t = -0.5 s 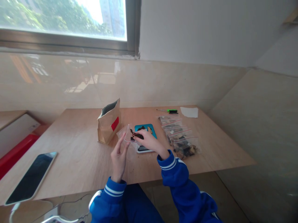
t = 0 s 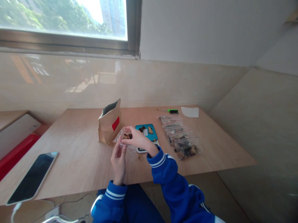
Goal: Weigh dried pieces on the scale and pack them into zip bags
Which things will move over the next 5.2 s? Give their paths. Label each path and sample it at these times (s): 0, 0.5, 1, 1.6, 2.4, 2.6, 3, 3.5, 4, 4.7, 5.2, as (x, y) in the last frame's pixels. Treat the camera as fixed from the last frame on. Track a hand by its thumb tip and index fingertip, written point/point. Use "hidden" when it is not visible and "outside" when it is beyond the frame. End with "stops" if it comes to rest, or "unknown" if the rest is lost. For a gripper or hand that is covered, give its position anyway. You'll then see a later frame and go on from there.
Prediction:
clear zip bag: (125, 141) (126, 146) (124, 146) (127, 149) (126, 150) (126, 150) (125, 150) (124, 150) (125, 146) (120, 147) (121, 145)
bunch of dark dried slices: (127, 136) (126, 139) (124, 143) (127, 144) (126, 146) (127, 146) (127, 147) (126, 146) hidden hidden hidden
bunch of brown and tan dried slices: (144, 129) (144, 129) (144, 129) (144, 129) (144, 129) (144, 129) (142, 133) (149, 131) (127, 137) (122, 140) (119, 142)
small tan dried slice: (140, 158) (140, 158) (140, 158) (140, 158) (142, 142) hidden hidden hidden hidden hidden hidden
left hand: (125, 146)/(120, 137) (125, 147)/(121, 139) (119, 149)/(114, 140) (122, 150)/(117, 141) (120, 152)/(117, 143) (120, 152)/(117, 143) (118, 152)/(116, 144) (118, 151)/(115, 142) (121, 146)/(117, 138) (116, 145)/(113, 138) (110, 146)/(111, 138)
right hand: (120, 142)/(122, 129) (121, 138)/(124, 139) (156, 141)/(153, 140) (142, 137)/(137, 132) (142, 143)/(140, 142) (141, 134)/(137, 130) (140, 136)/(140, 129) (150, 130)/(146, 128) (130, 139)/(122, 138) (116, 142)/(114, 127) (146, 128)/(147, 126)

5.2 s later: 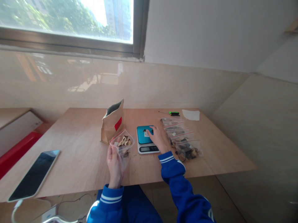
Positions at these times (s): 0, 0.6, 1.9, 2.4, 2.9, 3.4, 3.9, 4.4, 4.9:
clear zip bag: (123, 145) (126, 146) (128, 149) (126, 147) (130, 148) (138, 151) (147, 154) (145, 160) (144, 159)
bunch of brown and tan dried slices: (124, 141) (127, 143) (129, 146) (127, 145) (131, 145) hidden hidden hidden hidden
left hand: (114, 145)/(114, 138) (116, 147)/(115, 139) (118, 148)/(118, 140) (115, 147)/(115, 139) (121, 146)/(122, 138) (129, 143)/(137, 138) (142, 154)/(143, 147) (129, 151)/(133, 153) (127, 150)/(128, 151)
right hand: (148, 129)/(149, 127) (150, 131)/(147, 130) (146, 125)/(143, 122) (150, 132)/(149, 130) (139, 134)/(134, 130) (144, 141)/(146, 136) (155, 145)/(152, 143) (162, 145)/(157, 144) (160, 150)/(157, 147)

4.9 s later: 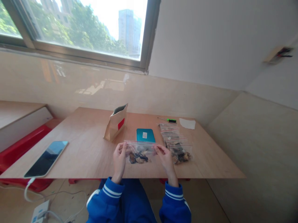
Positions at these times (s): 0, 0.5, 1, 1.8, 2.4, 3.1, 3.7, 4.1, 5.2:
left hand: (127, 143)/(128, 145) (124, 144)/(125, 147) (124, 144)/(125, 146) (128, 141)/(128, 144) (126, 144)/(126, 145) (131, 146)/(132, 146) (130, 148)/(131, 150) (130, 147)/(131, 147) (131, 150)/(131, 150)
right hand: (154, 146)/(152, 145) (157, 145)/(155, 146) (164, 144)/(159, 146) (154, 143)/(153, 143) (156, 144)/(155, 144) (150, 145)/(150, 146) (152, 148)/(151, 149) (148, 151)/(148, 148) (152, 149)/(152, 141)

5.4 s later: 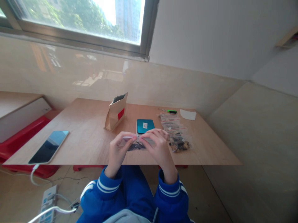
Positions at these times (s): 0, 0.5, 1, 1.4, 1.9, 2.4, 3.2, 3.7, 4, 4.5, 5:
clear zip bag: (137, 143) (135, 148) (134, 148) (134, 151) (134, 158) (137, 161) (138, 162) (136, 160) (138, 161) (136, 160) (142, 163)
left hand: (134, 138)/(134, 137) (133, 141)/(133, 140) (133, 142)/(133, 141) (134, 145)/(134, 143) (133, 150)/(133, 149) (138, 155)/(138, 152) (138, 155)/(137, 153) (134, 154)/(133, 153) (136, 155)/(136, 154) (126, 151)/(128, 156) (129, 149)/(134, 150)
right hand: (141, 139)/(140, 139) (139, 139)/(137, 142) (138, 140)/(136, 142) (139, 141)/(137, 143) (138, 149)/(136, 149) (143, 149)/(141, 153) (143, 150)/(140, 154) (140, 153)/(139, 155) (146, 150)/(139, 153) (144, 153)/(140, 156) (154, 155)/(153, 155)

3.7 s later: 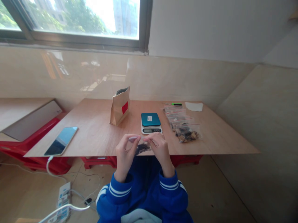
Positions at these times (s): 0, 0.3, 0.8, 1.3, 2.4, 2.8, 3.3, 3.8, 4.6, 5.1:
clear zip bag: (141, 146) (143, 146) (141, 146) (147, 148) (183, 138) (183, 139) (183, 142) (155, 132) (137, 142) (156, 138)
left hand: (139, 139)/(138, 138) (141, 140)/(141, 140) (131, 136)/(133, 142) (133, 135)/(139, 136) (122, 133)/(127, 137) (125, 134)/(129, 137) (124, 134)/(129, 138) (152, 142)/(158, 149) (142, 140)/(144, 147) (139, 141)/(143, 151)
right hand: (145, 139)/(144, 141) (150, 136)/(144, 140) (149, 139)/(145, 143) (159, 140)/(158, 141) (180, 138)/(183, 133) (181, 138)/(183, 134) (183, 138)/(183, 132) (165, 133)/(161, 134) (143, 140)/(143, 143) (175, 130)/(174, 131)

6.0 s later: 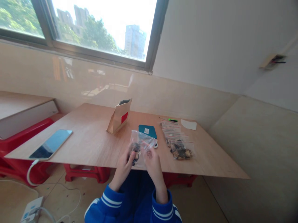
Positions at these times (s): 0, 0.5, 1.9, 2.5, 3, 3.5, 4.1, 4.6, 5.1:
clear zip bag: (141, 149) (135, 154) (115, 142) (114, 143) (113, 141) (115, 140) (119, 138) (124, 140) (122, 142)
handful of dried slices: hidden (141, 152) (130, 99) (124, 101) hidden hidden hidden hidden hidden
left hand: (135, 152)/(134, 144) (129, 146)/(132, 148) (105, 142)/(113, 141) (103, 142)/(113, 140) (98, 142)/(106, 141) unknown
right hand: (141, 148)/(140, 142) (133, 153)/(134, 148) (126, 101)/(125, 99) (121, 103)/(121, 106) (128, 97)/(124, 97) (122, 115)/(116, 117) (118, 150)/(112, 140) (122, 141)/(118, 141) (121, 143)/(119, 138)

